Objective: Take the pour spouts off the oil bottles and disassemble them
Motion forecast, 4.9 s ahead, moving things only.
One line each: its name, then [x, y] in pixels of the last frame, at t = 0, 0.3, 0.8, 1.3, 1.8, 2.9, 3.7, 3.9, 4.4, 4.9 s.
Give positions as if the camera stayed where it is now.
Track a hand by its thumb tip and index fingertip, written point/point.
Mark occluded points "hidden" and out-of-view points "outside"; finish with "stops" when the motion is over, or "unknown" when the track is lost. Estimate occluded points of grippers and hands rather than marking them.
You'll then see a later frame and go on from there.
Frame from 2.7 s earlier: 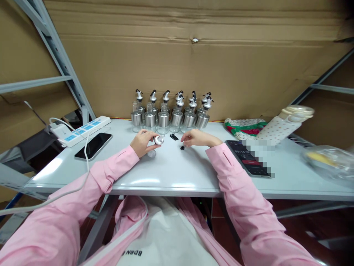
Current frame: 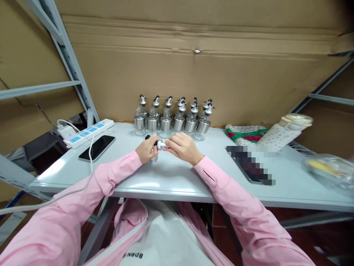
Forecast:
black spout stopper: [156, 144] [158, 143] [161, 144] [162, 143] [164, 145] [163, 145] stops
right hand: [163, 149]/[166, 145] [166, 147]/[164, 141] [167, 144]/[164, 139] [168, 142]/[164, 138] [169, 142]/[164, 139] [167, 144]/[164, 142] [166, 148]/[164, 146] [165, 148]/[162, 145] [162, 152]/[164, 144] [162, 152]/[164, 149]

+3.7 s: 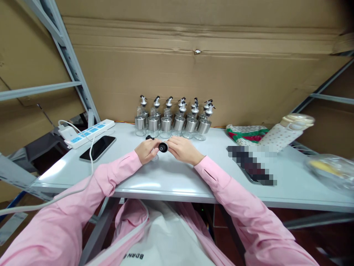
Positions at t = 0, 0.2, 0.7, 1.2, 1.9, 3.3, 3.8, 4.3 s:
left hand: [159, 148]/[162, 146] [159, 149]/[161, 148] [157, 145]/[156, 147] [159, 146]/[156, 149] [161, 145]/[160, 143] [162, 148]/[161, 148] [160, 141]/[158, 153] [161, 145]/[160, 150]

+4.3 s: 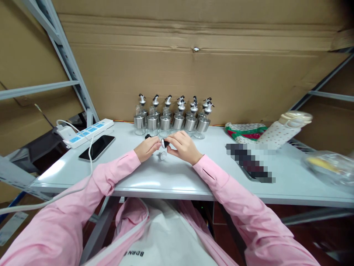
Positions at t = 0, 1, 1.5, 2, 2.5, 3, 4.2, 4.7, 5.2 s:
silver spout body: [163, 143] [164, 145] [163, 145] [164, 147] [163, 144] [159, 142] [169, 150] stops
black spout stopper: [166, 143] [168, 145] [168, 144] [167, 145] [167, 144] [164, 141] [174, 148] stops
left hand: [160, 144]/[159, 149] [163, 148]/[159, 150] [164, 148]/[158, 153] [164, 150]/[158, 152] [163, 145]/[156, 144] [156, 140]/[153, 140] [162, 153]/[157, 155] [163, 152]/[157, 155] [161, 153]/[155, 157]
right hand: [168, 144]/[164, 142] [167, 147]/[165, 144] [167, 148]/[165, 144] [166, 146]/[166, 147] [165, 139]/[170, 149] [163, 144]/[161, 143] [172, 152]/[168, 149] stops

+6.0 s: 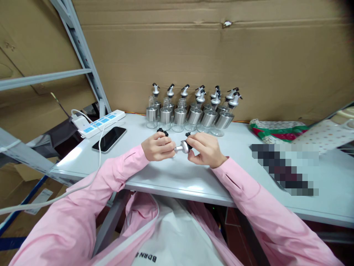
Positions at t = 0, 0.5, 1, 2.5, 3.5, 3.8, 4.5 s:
silver spout body: [184, 146] [182, 144] [179, 145] [176, 144] [178, 144] [178, 144] [178, 140]
black spout stopper: [189, 146] [187, 144] [184, 146] [181, 144] [184, 144] [184, 144] [184, 141]
left hand: [177, 151]/[169, 152] [178, 152]/[167, 150] [179, 155]/[166, 149] [177, 148]/[166, 149] [177, 146]/[169, 142] [177, 146]/[168, 139] [173, 137]/[167, 136]
right hand: [189, 148]/[184, 145] [189, 146]/[182, 142] [186, 148]/[182, 147] [185, 145]/[180, 142] [182, 146]/[183, 143] [182, 145]/[184, 146] [181, 137]/[189, 147]

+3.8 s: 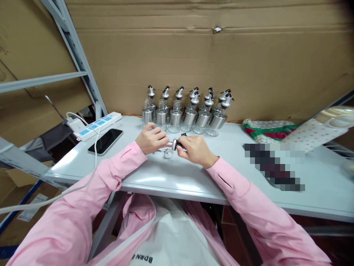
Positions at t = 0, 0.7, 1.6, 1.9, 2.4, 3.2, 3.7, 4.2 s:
silver spout body: [174, 145] [174, 141] [158, 141] [165, 146] hidden hidden [170, 146] [169, 148]
black spout stopper: [179, 145] [179, 142] [172, 134] [169, 135] stops
left hand: [172, 146]/[164, 140] [168, 138]/[163, 137] [159, 139]/[158, 141] [163, 146]/[163, 146] [173, 165]/[175, 154] [169, 160]/[172, 155] [168, 152]/[164, 145] [152, 115]/[140, 109]
right hand: [177, 145]/[180, 147] [176, 137]/[184, 147] [176, 136]/[172, 134] [174, 134]/[167, 133] [176, 138]/[175, 138] [178, 145]/[177, 149] [177, 148]/[165, 141] [179, 147]/[168, 147]

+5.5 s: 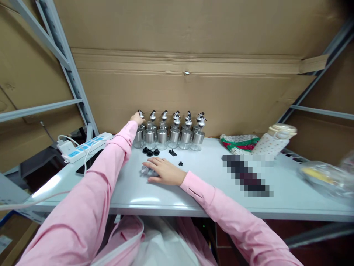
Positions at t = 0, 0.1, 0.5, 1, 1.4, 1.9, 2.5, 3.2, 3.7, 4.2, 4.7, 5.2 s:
glass oil bottle with steel sleeve: [142, 131] [142, 131] [139, 118] [134, 125] [155, 153] [164, 173] [161, 176] [162, 178] [163, 178] [154, 150] [134, 138] [137, 137]
silver pour spout with black lever: [141, 115] [142, 116] [136, 98] [118, 85] [158, 121] [168, 147] [166, 151] [166, 151] [166, 148] [189, 131] [183, 132] [180, 135]
left hand: [146, 122]/[142, 116] [145, 121]/[143, 116] [139, 103]/[136, 98] [132, 94]/[125, 83] [165, 129]/[163, 119] [171, 155]/[170, 143] [163, 155]/[163, 145] [162, 156]/[175, 156] [164, 155]/[176, 153] [152, 132]/[158, 129] [130, 120]/[132, 123] [139, 129]/[135, 124]
right hand: [148, 182]/[143, 164] [148, 182]/[143, 164] [152, 183]/[147, 154] [138, 179]/[132, 170] [161, 147]/[157, 145] [172, 146]/[162, 145] [166, 160]/[159, 148] [168, 158]/[158, 149] [169, 149]/[159, 149] [196, 132]/[184, 132] [187, 132]/[179, 133] [182, 136]/[175, 136]

